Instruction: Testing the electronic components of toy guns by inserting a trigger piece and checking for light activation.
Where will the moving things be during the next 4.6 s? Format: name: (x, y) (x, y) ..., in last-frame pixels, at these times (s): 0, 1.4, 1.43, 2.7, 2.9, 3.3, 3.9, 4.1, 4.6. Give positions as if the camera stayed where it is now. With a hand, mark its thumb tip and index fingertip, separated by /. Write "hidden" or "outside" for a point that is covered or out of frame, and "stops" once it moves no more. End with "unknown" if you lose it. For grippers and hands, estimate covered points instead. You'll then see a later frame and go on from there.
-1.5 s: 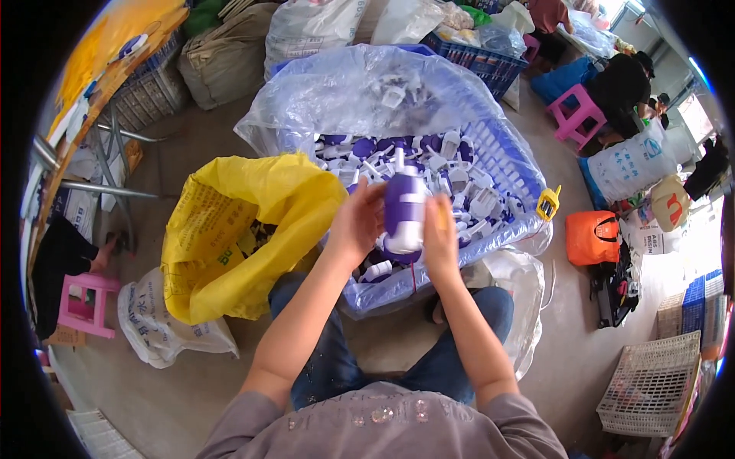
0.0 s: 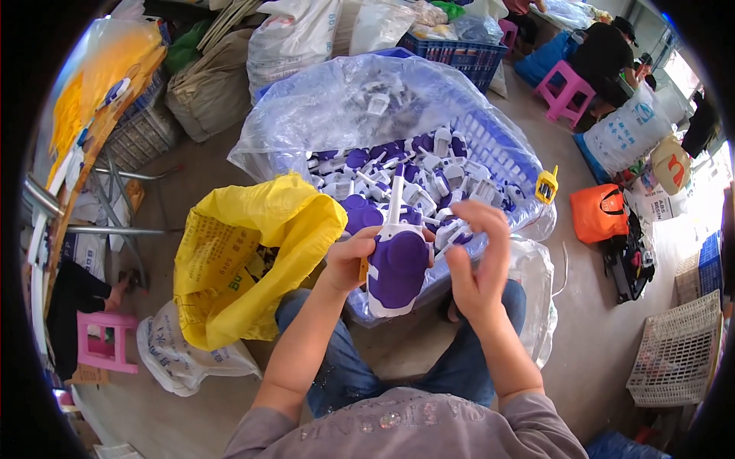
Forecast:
purple and white toy walkie-talkie: (397, 266) (416, 224) (416, 225) (391, 246) (392, 246) (414, 255) (414, 269) (415, 268) (408, 270)
yellow battery tester with red wire: (363, 271) (422, 244) (424, 243) hidden hidden (380, 263) (378, 271) (380, 270) (372, 271)
left hand: (370, 244)/(424, 239) (412, 246)/(408, 212) (414, 252)/(410, 214) (358, 214)/(410, 215) (359, 212)/(413, 216) (378, 227)/(415, 231) (388, 250)/(418, 245) (391, 248)/(421, 244) (378, 241)/(418, 242)
right hand: (450, 236)/(457, 216) (413, 262)/(436, 222) (413, 263)/(437, 222) (441, 258)/(467, 212) (439, 275)/(496, 228) (455, 228)/(456, 200) (438, 224)/(436, 225) (441, 224)/(436, 226) (451, 218)/(432, 211)

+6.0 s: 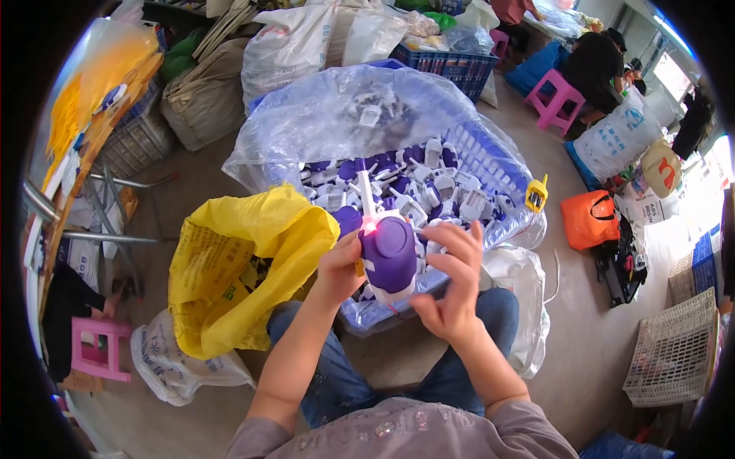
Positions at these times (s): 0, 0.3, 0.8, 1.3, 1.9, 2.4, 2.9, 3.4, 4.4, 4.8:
purple and white toy walkie-talkie: (389, 255) (384, 250) (332, 290) (214, 257) hidden hidden hidden hidden hidden hidden
purple and white toy walkie-talkie: hidden hidden hidden hidden hidden hidden hidden (417, 269) (348, 251) (351, 256)
yellow battery tester with red wire: (359, 267) (355, 266) (354, 264) (354, 262) (360, 264) (366, 271) (399, 246) (452, 205) (356, 267) (358, 267)
yellow woven sack: (246, 269) (246, 269) (246, 269) (246, 269) (243, 278) (240, 277) (269, 258) stops
left hand: (354, 238)/(390, 224) (342, 233)/(383, 215) (267, 305)/(330, 233) (237, 287)/(203, 241) (303, 270)/(286, 234) (248, 313)/(213, 286) (329, 329)/(324, 326) (319, 235)/(362, 231) (331, 216)/(359, 221) (340, 218)/(362, 226)
right hand: (400, 298)/(415, 250) (417, 287)/(437, 250) (364, 299)/(326, 284) (352, 267)/(358, 253) (356, 277)/(365, 265) (362, 276)/(369, 262) (359, 265)/(368, 249) (463, 196)/(436, 198) (352, 251)/(364, 248) (357, 248)/(368, 245)

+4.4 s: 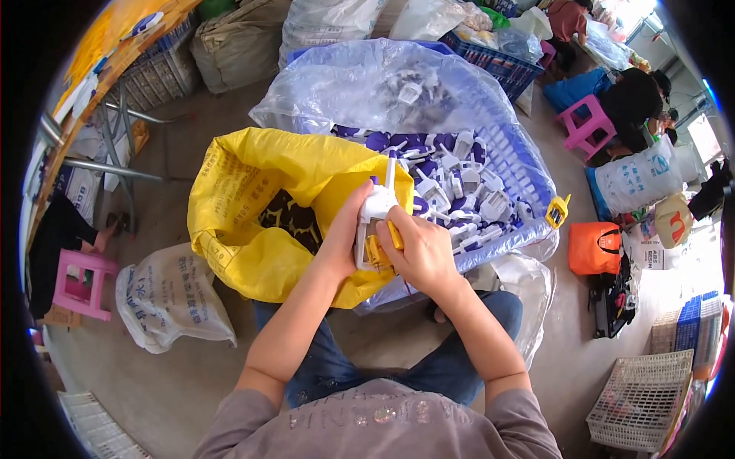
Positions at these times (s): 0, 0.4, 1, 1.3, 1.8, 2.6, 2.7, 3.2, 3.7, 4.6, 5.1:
purple and white toy walkie-talkie: (374, 225) (377, 230) (372, 232) (363, 225) (441, 236) (418, 250) (413, 247) (367, 227) (318, 182) hidden hidden
yellow battery tester with red wire: (382, 243) (384, 243) (383, 233) hidden hidden hidden hidden hidden (366, 231) (466, 224) (492, 198)
left hand: (365, 184)/(392, 196) (375, 190)/(395, 202) (365, 194)/(384, 205) (349, 191)/(371, 198) (370, 219)/(412, 196) (388, 254)/(408, 212) (387, 249)/(405, 209) (305, 221)/(388, 175) (258, 196)/(299, 144) (373, 201)/(371, 185) (418, 249)/(419, 240)
right hand: (383, 226)/(395, 225) (387, 223)/(399, 224) (377, 218)/(390, 224) (367, 212)/(381, 217) (426, 246)/(404, 235) (448, 305)/(470, 253) (426, 296)/(447, 247) (396, 261)/(377, 225) (391, 240)/(380, 228) (475, 215)/(474, 219) (504, 189)/(486, 193)

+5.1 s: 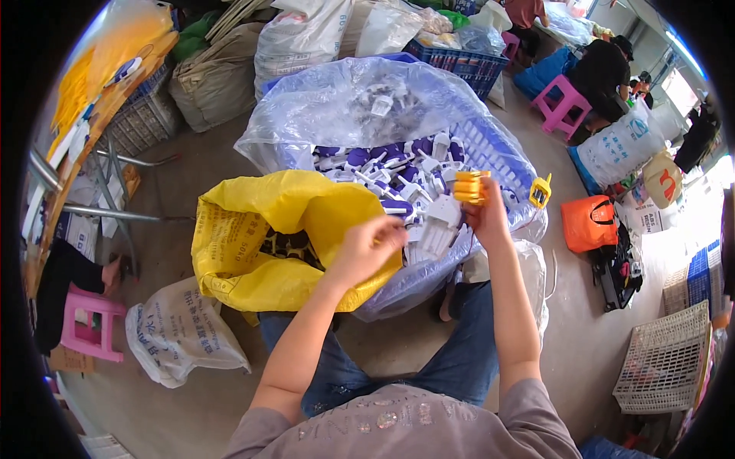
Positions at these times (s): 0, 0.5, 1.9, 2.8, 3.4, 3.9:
purple and white toy walkie-talkie: (438, 226) (376, 235) (358, 233) (341, 226) (389, 247) (390, 277)
yellow battery tester with red wire: (470, 187) (428, 210) (366, 227) (347, 227) (362, 271) hidden
left hand: (406, 245)/(406, 238) (352, 191)/(401, 210) (335, 211)/(359, 208) (314, 200)/(337, 199) (341, 237)/(400, 204) (363, 268)/(397, 240)
right hand: (479, 177)/(464, 184) (435, 207)/(424, 196) (365, 224)/(373, 217) (360, 239)/(358, 211) (399, 257)/(379, 249) (399, 220)/(397, 228)

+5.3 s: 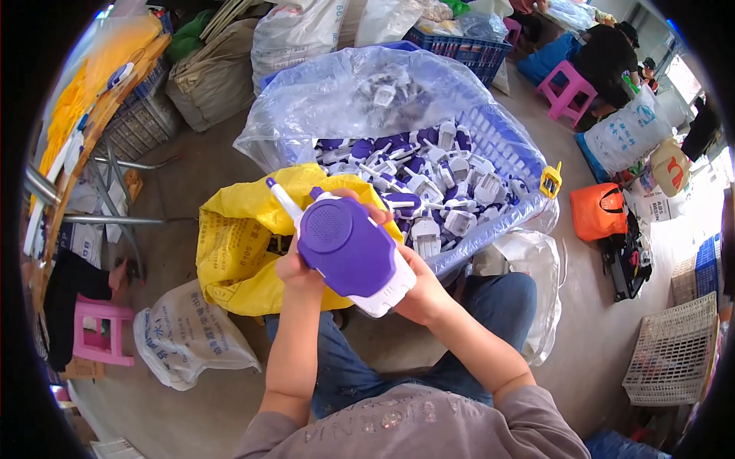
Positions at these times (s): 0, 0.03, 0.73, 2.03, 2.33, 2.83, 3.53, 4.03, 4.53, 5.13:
purple and white toy walkie-talkie: hidden hidden hidden (412, 186) (435, 238) (383, 227) (384, 238) (383, 231) (421, 191) (406, 237)
yellow woven sack: (281, 241) (281, 241) (296, 228) (299, 255) stops
left hand: (286, 261)/(351, 191) (282, 260)/(344, 192) (296, 236)/(275, 214) (416, 283)/(417, 286) (376, 202)/(436, 239) (356, 187)/(395, 199) (373, 196)/(391, 204) (357, 202)/(375, 201) (362, 185)/(384, 180) (369, 237)/(403, 198)
right hand: (381, 272)/(358, 235) (375, 272)/(355, 233) (397, 195)/(405, 196) (462, 135)/(439, 141) (500, 132)/(465, 143) (460, 194)/(440, 193) (398, 230)/(402, 230) (393, 212)/(399, 215) (433, 186)/(419, 186) (406, 232)/(375, 234)

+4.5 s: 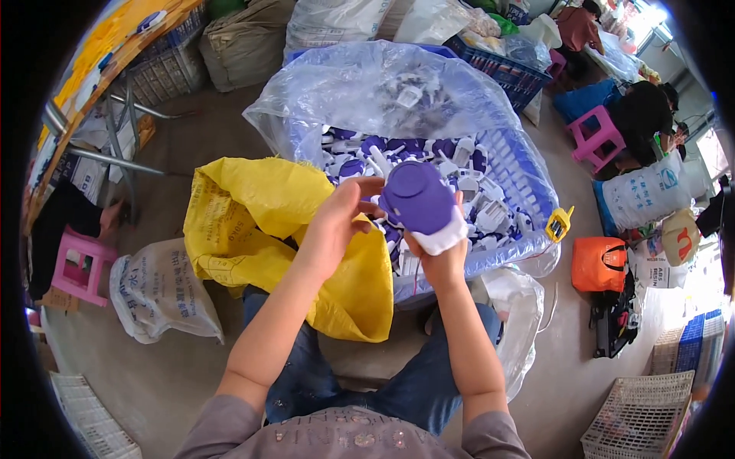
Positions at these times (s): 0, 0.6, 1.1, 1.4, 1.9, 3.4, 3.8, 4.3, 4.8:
purple and white toy walkie-talkie: (423, 204) (392, 251) (389, 274) (391, 280) (381, 253) (385, 220) (515, 306) (549, 315) hidden
yellow battery tester with red wire: hidden (361, 275) hidden hidden hidden (400, 257) (408, 257) stops
white plastic bag: (512, 316) (512, 316) (512, 316) (512, 316) (512, 316) (512, 316) (512, 316) (533, 327) (549, 328)
left hand: (357, 184)/(385, 184) (346, 244)/(401, 207) (375, 263)/(407, 242) (372, 256)/(400, 242) (357, 231)/(399, 217) (372, 207)/(379, 186) (525, 306)/(521, 284) (461, 340)/(467, 330) (481, 316)/(490, 315)
right hand: (437, 202)/(422, 199) (395, 244)/(363, 239) (446, 215)/(426, 219) (429, 228)/(413, 225) (427, 285)/(441, 249) (419, 251)/(427, 231) (524, 331)/(514, 310) (545, 325)/(559, 312) (566, 327)/(594, 308)

